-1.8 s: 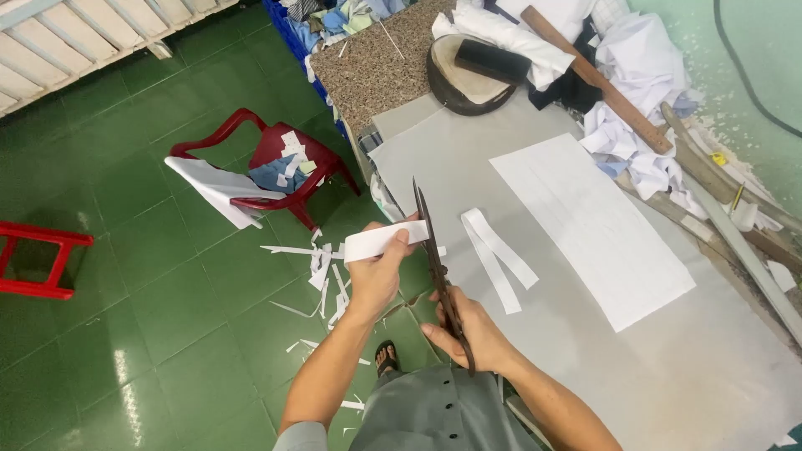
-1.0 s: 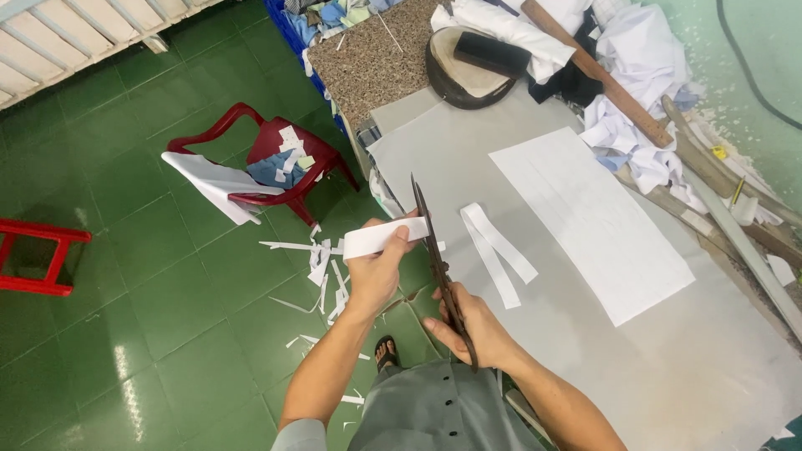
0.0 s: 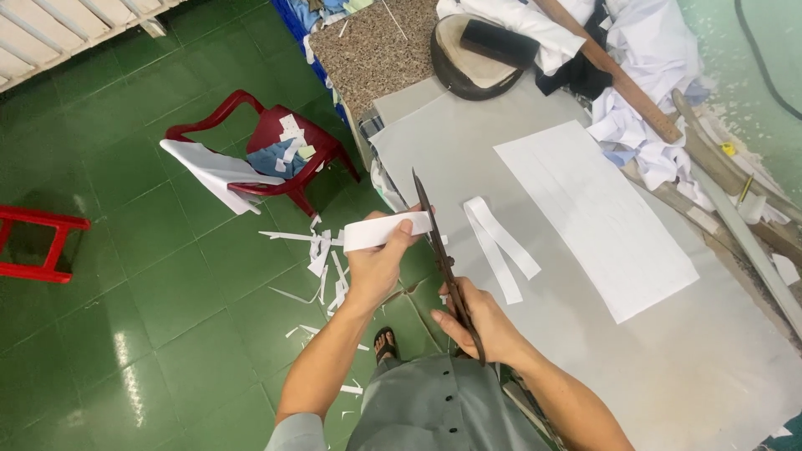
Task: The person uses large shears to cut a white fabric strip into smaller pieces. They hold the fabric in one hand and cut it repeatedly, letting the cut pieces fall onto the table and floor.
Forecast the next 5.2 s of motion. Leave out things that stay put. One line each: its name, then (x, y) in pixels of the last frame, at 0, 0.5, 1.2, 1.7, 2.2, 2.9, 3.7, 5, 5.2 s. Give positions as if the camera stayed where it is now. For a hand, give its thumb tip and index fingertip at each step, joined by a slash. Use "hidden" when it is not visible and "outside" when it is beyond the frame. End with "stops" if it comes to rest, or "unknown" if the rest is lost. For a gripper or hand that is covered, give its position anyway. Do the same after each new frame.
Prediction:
large dark metal shears: (446, 262) (448, 261) (449, 261) (452, 261) (455, 262) (462, 265) (468, 267) (474, 270) (473, 271)
folded white fabric strip: (385, 229) (384, 228) (382, 226) (383, 221) (385, 218) (388, 216) stops
right hand: (437, 318)/(441, 303) (442, 314)/(446, 301) (445, 315)/(449, 302) (448, 315)/(450, 303) (455, 315)/(456, 304) (466, 318)/(465, 308) (476, 321)/(473, 310) (488, 319)/(483, 311) (488, 321)/(484, 313)

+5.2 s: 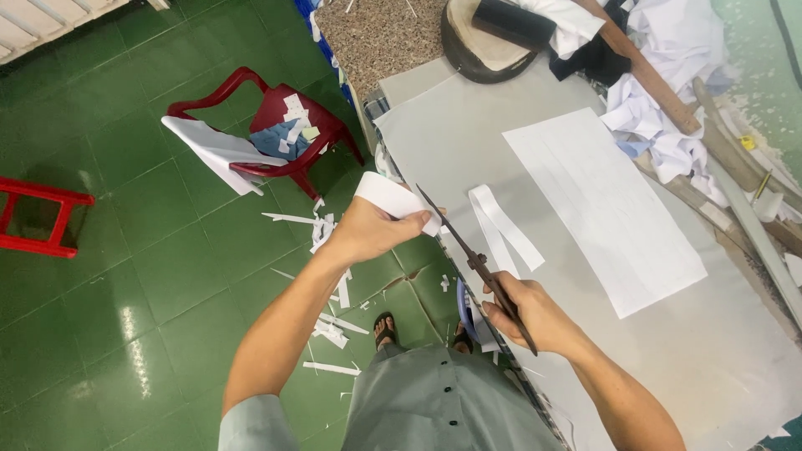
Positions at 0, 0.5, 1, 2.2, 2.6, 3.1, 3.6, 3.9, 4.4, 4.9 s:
large dark metal shears: (476, 261) (477, 264) (509, 198) (500, 180) (517, 176) (436, 265) (443, 263) stops
folded white fabric strip: (395, 199) (395, 201) (447, 235) (445, 265) (430, 263) (411, 235) (417, 227) stops
left hand: (427, 219)/(421, 223) (424, 226)/(423, 225) (462, 249)/(463, 244) (453, 260)/(442, 273) (442, 253)/(438, 258) (392, 203)/(395, 208) (401, 195)/(402, 200) stops
right hand: (490, 312)/(485, 304) (492, 314)/(488, 306) (470, 258)/(486, 239) (453, 255)/(475, 226) (475, 243)/(487, 209) (431, 322)/(425, 299) (435, 318)/(437, 309) (431, 315)/(436, 310) (431, 315)/(435, 300) (432, 312)/(436, 298)

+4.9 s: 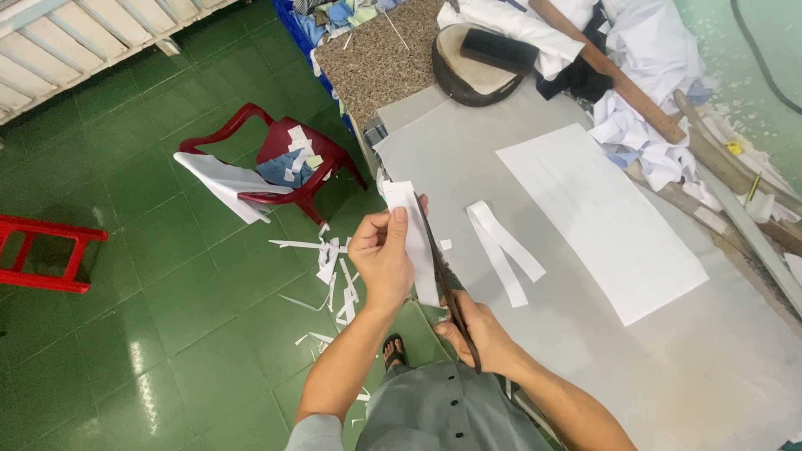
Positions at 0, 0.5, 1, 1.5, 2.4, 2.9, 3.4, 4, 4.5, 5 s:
folded white fabric strip: (416, 242) (416, 242) (419, 233) (424, 240) (424, 236) (424, 238) (433, 245) stops
left hand: (397, 214)/(399, 219) (397, 215)/(399, 220) (409, 227)/(409, 241) (408, 233)/(412, 243) (411, 224)/(412, 243) (411, 224)/(412, 241) (425, 233)/(426, 252) stops
right hand: (435, 324)/(439, 311) (437, 324)/(440, 314) (438, 346)/(434, 306) (438, 335)/(438, 313) (437, 327)/(442, 310) (440, 327)/(444, 310) (434, 332)/(440, 307) (439, 332)/(444, 312) (445, 324)/(449, 307) (452, 321)/(453, 304)

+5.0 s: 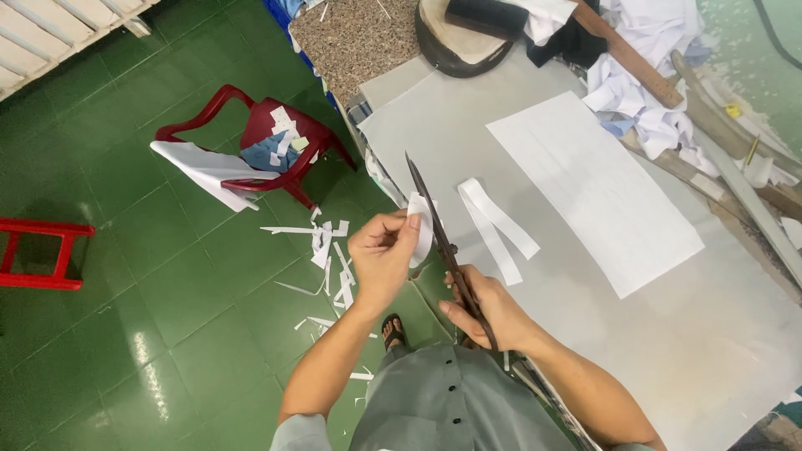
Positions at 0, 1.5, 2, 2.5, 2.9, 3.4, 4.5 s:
large dark metal shears: (449, 251) (459, 253) (468, 250) (478, 249) (490, 245) (610, 180) (564, 39)
folded white fabric strip: (422, 228) (424, 230) (431, 226) (444, 220) (458, 216) (533, 207) (516, 149)
left hand: (414, 218)/(414, 230) (424, 219)/(420, 230) (430, 213)/(426, 222) (440, 211)/(436, 218) (455, 208)/(451, 211) (538, 188)/(537, 189) (522, 219)/(526, 223)
right hand: (446, 304)/(447, 287) (463, 310)/(460, 299) (474, 302)/(471, 290) (485, 302)/(482, 289) (496, 297)/(493, 285) (555, 238)/(581, 213) (527, 88)/(555, 73)

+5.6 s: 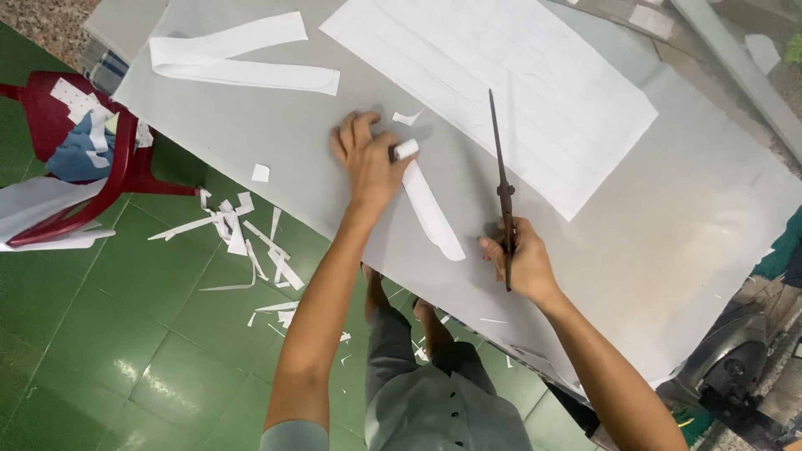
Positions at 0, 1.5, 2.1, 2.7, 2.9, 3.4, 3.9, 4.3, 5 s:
large dark metal shears: (505, 190) (488, 192) (480, 198) (489, 304) (475, 296) (463, 285) stops
folded white fabric strip: (426, 207) (359, 177) stops
left hand: (412, 153)/(397, 143) (425, 310)/(415, 285) (413, 266)/(404, 220) (423, 269)/(401, 221) stops
right hand: (480, 240)/(498, 229) (474, 241)/(492, 231) (473, 244)/(485, 236) (501, 348)/(503, 354) (490, 342)/(483, 339) (469, 328)/(473, 327) (468, 329)/(473, 329) (470, 329)/(474, 328) (470, 324)/(476, 320)

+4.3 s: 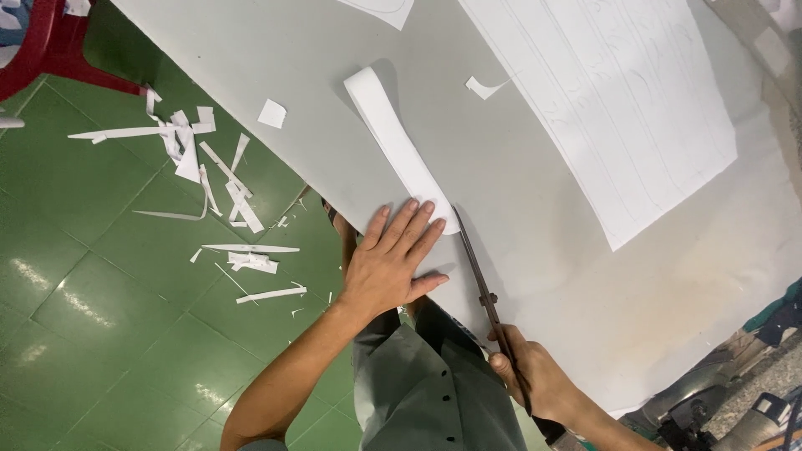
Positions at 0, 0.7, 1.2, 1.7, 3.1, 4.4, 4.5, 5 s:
large dark metal shears: (489, 299) (492, 295) (488, 301) (488, 300) (495, 293) (495, 281) (494, 281) (508, 261)
right hand: (493, 355)/(486, 345) (499, 352)/(491, 338) (495, 358)/(486, 348) (495, 358)/(489, 352) (504, 350)/(497, 343) (508, 339)/(501, 327) (507, 339)/(501, 327) (505, 325)/(505, 305)

